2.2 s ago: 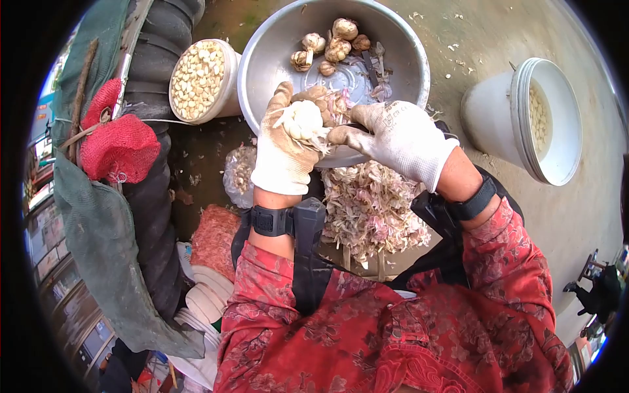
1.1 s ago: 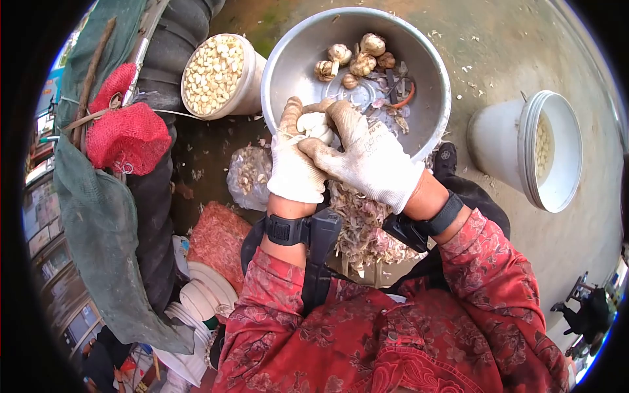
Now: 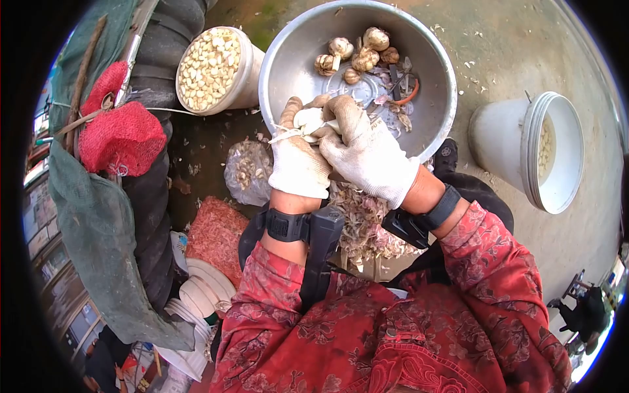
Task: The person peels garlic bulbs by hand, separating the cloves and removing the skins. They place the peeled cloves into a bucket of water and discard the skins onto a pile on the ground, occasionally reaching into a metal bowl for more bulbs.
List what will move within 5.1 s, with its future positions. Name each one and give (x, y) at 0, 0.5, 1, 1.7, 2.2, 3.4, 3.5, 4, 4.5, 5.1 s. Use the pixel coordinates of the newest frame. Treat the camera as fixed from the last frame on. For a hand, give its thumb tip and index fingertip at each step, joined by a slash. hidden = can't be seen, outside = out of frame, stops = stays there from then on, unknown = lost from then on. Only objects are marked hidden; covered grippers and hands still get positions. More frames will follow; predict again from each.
partly peeled garlic bulb: (311, 123) (310, 115) (308, 119) (311, 119) (319, 124) (316, 138) (321, 139) (350, 153) (360, 160) (355, 164)
handful of peeled garlic cloves: hidden (340, 117) (332, 115) (341, 112) hidden hidden hidden hidden hidden (395, 126)
left hand: (298, 110)/(322, 90) (279, 100)/(315, 98) (284, 101)/(321, 101) (282, 107)/(319, 102) (296, 103)/(331, 102) (285, 125)/(319, 118) (306, 111)/(329, 104) (348, 112)/(356, 106) (362, 126)/(359, 133) (357, 123)/(364, 133)
right hand: (324, 134)/(322, 107) (312, 126)/(327, 113) (316, 126)/(323, 111) (317, 119)/(330, 114) (330, 118)/(333, 116) (357, 112)/(344, 121) (363, 106)/(349, 116) (366, 110)/(357, 123) (361, 120)/(354, 105) (386, 96)/(377, 114)

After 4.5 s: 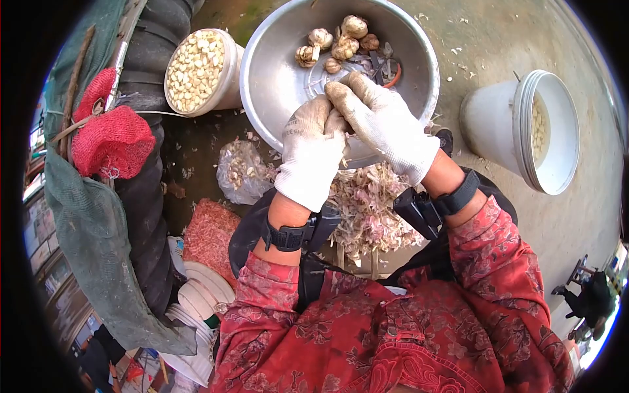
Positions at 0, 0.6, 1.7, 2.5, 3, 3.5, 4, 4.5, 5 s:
partly peeled garlic bulb: (341, 143) (332, 145) (316, 140) (323, 145) (322, 136) (330, 147) (326, 144) (315, 136) (303, 135)
handful of peeled garlic cloves: hidden (372, 104) hidden (346, 120) (347, 118) (348, 117) (356, 118) (354, 112) (373, 118)
left hand: (340, 109)/(338, 117) (331, 103)/(340, 113) (287, 88)/(319, 101) (275, 87)/(336, 96) (282, 95)/(330, 111) (294, 84)/(335, 97) (288, 83)/(332, 98) (279, 87)/(318, 97) (262, 88)/(302, 88)
right hand: (335, 100)/(330, 88) (360, 75)/(352, 93) (323, 121)/(325, 119) (318, 133)/(320, 114) (334, 105)/(327, 111) (323, 120)/(321, 113) (330, 122)/(324, 122) (336, 121)/(332, 125) (384, 78)/(356, 99)

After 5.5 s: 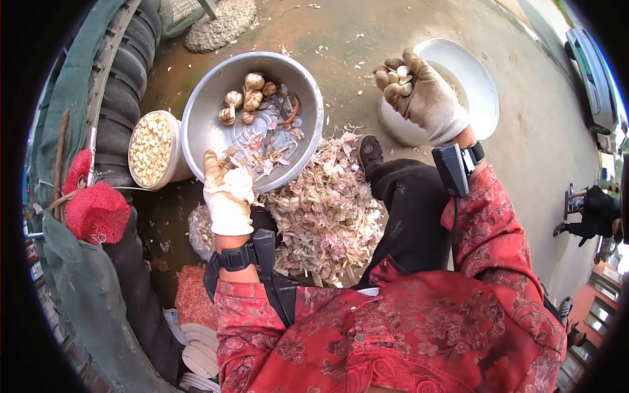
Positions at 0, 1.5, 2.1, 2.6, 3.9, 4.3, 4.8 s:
partly peeled garlic bulb: (237, 183) (345, 288) (334, 316) (330, 315) (325, 307) (324, 312) (324, 304)
left hand: (208, 155)/(234, 151) (346, 292)/(326, 266) (352, 306)/(338, 294) (347, 311)/(331, 295) (335, 304)/(325, 288) (326, 303)/(322, 295) (332, 294)/(318, 280)
right hand: (416, 51)/(392, 64) (380, 298)/(356, 284) (352, 337)/(360, 305) (354, 327)/(351, 308) (342, 314)/(344, 293) (341, 330)/(332, 301) (339, 319)/(337, 302)

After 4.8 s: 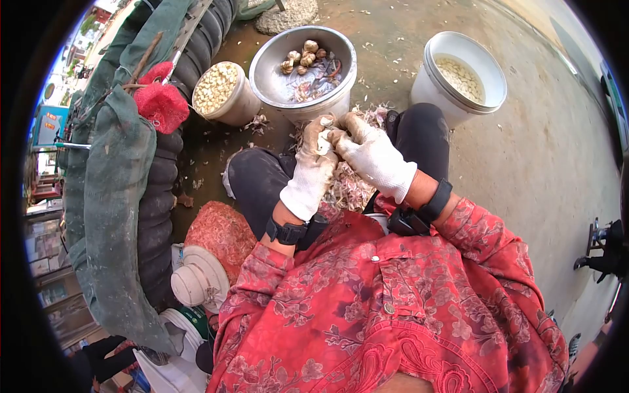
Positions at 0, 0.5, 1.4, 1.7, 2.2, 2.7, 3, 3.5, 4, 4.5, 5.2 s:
partly peeled garlic bulb: (324, 140) (327, 143) (334, 148) (333, 148) (333, 149) (334, 148) (335, 144) (332, 139) (331, 133) (322, 130) (318, 123)
handful of peeled garlic cloves: hidden hidden hidden hidden hidden hidden hidden hidden hidden (365, 134) (461, 53)
left hand: (334, 150)/(325, 118) (337, 152)/(326, 117) (334, 164)/(332, 145) (331, 157)/(334, 140) (330, 153)/(338, 136) (337, 146)/(337, 128) (340, 143)/(338, 128) (336, 144)/(338, 125) (332, 140)/(334, 121) (320, 139)/(322, 122) (318, 131)/(317, 119)
right hand: (332, 136)/(335, 135) (326, 137)/(329, 129) (326, 130)/(332, 137) (329, 130)/(331, 138) (332, 129)/(333, 137) (339, 128)/(337, 133) (340, 127)/(338, 127) (343, 129)/(340, 131) (350, 124)/(338, 127) (366, 103)/(344, 123) (472, 51)/(463, 54)

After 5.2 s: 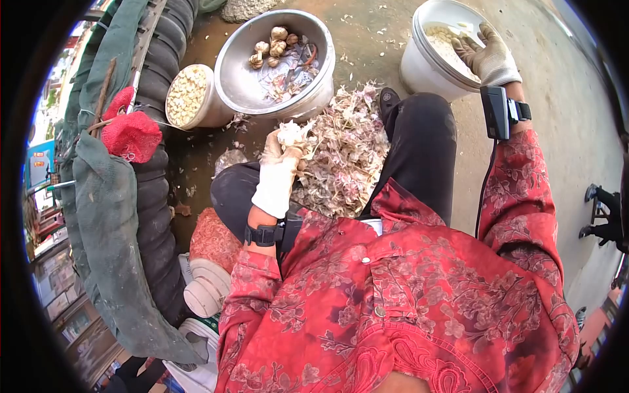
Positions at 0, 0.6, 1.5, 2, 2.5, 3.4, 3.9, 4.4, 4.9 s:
partly peeled garlic bulb: (293, 137) (309, 114) (269, 68) (286, 53) (276, 51) (276, 55) (269, 50) (274, 56) (278, 61)
left hand: (295, 148)/(292, 132) (316, 126)/(305, 107) (266, 64)/(281, 63) (288, 63)/(285, 50) (264, 47)/(278, 49) (270, 49)/(277, 53) (257, 55)/(268, 51) (272, 55)/(280, 55) (274, 59)/(280, 59)
right hand: (475, 27)/(463, 30) (315, 111)/(326, 118) (275, 64)/(279, 61) (282, 38)/(286, 46) (278, 35)/(276, 42) (278, 37)/(277, 48) (264, 51)/(276, 60) (273, 53)/(276, 55) (273, 47)/(272, 57)

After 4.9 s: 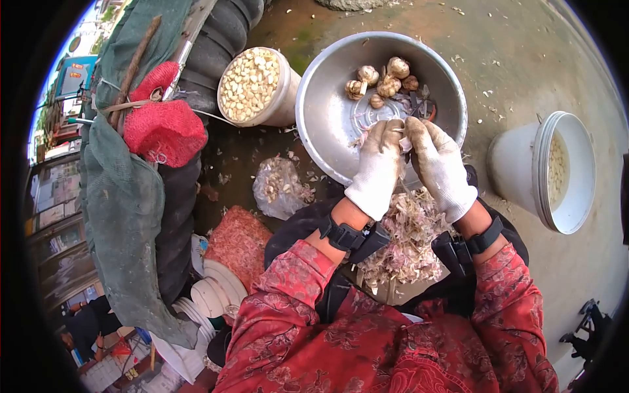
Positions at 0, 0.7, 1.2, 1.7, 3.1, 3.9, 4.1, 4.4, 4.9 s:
partly peeled garlic bulb: (404, 140) (400, 119) (400, 123) (403, 125) (416, 138) (424, 143) (427, 144) (431, 145) (433, 146)
handful of peeled garlic cloves: hidden hidden hidden hidden (452, 157) (478, 154) (481, 155) (514, 143) (575, 171)
left hand: (398, 132)/(403, 130) (397, 126)/(397, 124) (392, 125)/(398, 119) (396, 125)/(398, 124) (411, 136)/(409, 131) (417, 142)/(417, 139) (422, 139)/(421, 136) (426, 143)/(426, 140) (431, 141)/(428, 137)
right hand: (410, 126)/(399, 132) (416, 124)/(407, 140) (416, 127)/(410, 144) (427, 134)/(420, 147) (473, 146)/(456, 141) (491, 138)/(471, 132) (489, 142)/(474, 132) (524, 132)/(513, 117) (586, 163)/(586, 157)

